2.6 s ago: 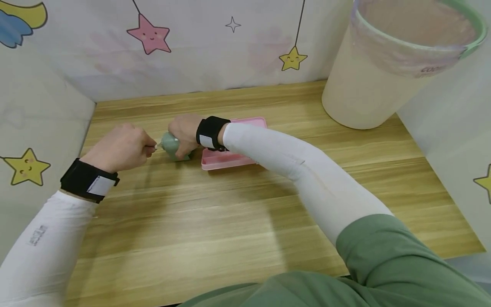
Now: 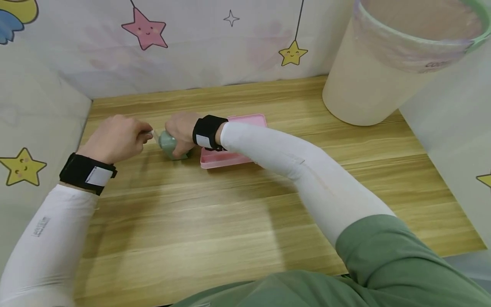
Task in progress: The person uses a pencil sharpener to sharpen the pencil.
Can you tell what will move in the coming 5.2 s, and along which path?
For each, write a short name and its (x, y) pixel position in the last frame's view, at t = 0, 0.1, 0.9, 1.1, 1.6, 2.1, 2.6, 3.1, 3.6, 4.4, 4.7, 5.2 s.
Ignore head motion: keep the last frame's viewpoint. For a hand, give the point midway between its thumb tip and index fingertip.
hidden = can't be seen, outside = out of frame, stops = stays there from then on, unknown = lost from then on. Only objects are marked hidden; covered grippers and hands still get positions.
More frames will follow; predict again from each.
left hand: (150, 135) (149, 137) (156, 165) (156, 163) (153, 149) (156, 137) (154, 131) (150, 136) (147, 145) (154, 166) (157, 165) (152, 148)

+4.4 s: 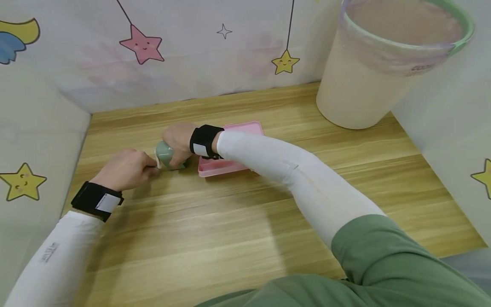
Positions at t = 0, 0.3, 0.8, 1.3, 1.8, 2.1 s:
left hand: (152, 175) (155, 173) (150, 158) (156, 143) (153, 139) (149, 145)

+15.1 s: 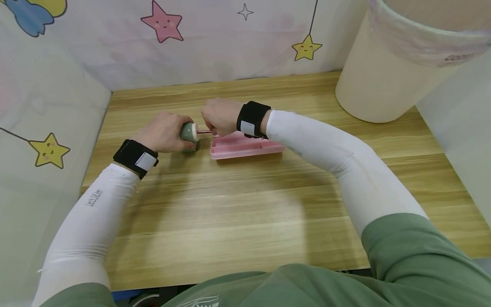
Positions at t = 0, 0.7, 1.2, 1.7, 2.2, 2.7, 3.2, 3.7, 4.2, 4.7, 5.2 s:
red pencil: (210, 131) (244, 118) (252, 113) (255, 117) (260, 126) (260, 133) (257, 139) stops
pink pencil case: (245, 138) (245, 138) (245, 138) (245, 138) (248, 135) (246, 135) (254, 129) (257, 127) stops
left hand: (191, 137) (192, 137) (193, 135) (221, 137) (230, 145) (229, 152) (237, 146) (239, 145) (221, 123) (189, 134) (185, 136)
right hand: (212, 132) (245, 121) (251, 121) (256, 124) (261, 129) (262, 138) (259, 139) stops

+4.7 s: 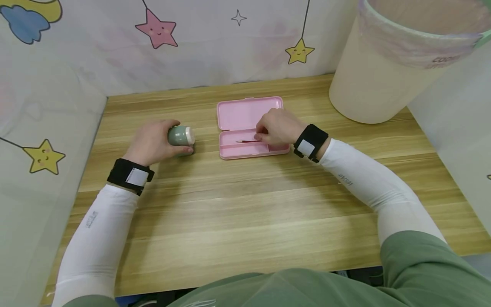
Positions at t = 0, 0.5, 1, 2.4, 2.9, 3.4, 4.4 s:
green hand-crank pencil sharpener: (180, 137) (181, 139) (187, 124) (232, 110) (234, 111) (216, 108) (222, 113)
clear shavings drawer: hidden hidden hidden hidden (252, 120) (259, 112) (332, 35)
left hand: (184, 138) (181, 141) (190, 126) (235, 113) (237, 113) (220, 109) (225, 115)
right hand: (253, 137) (253, 139) (250, 141) (240, 118) (243, 119) (263, 114) (332, 42)

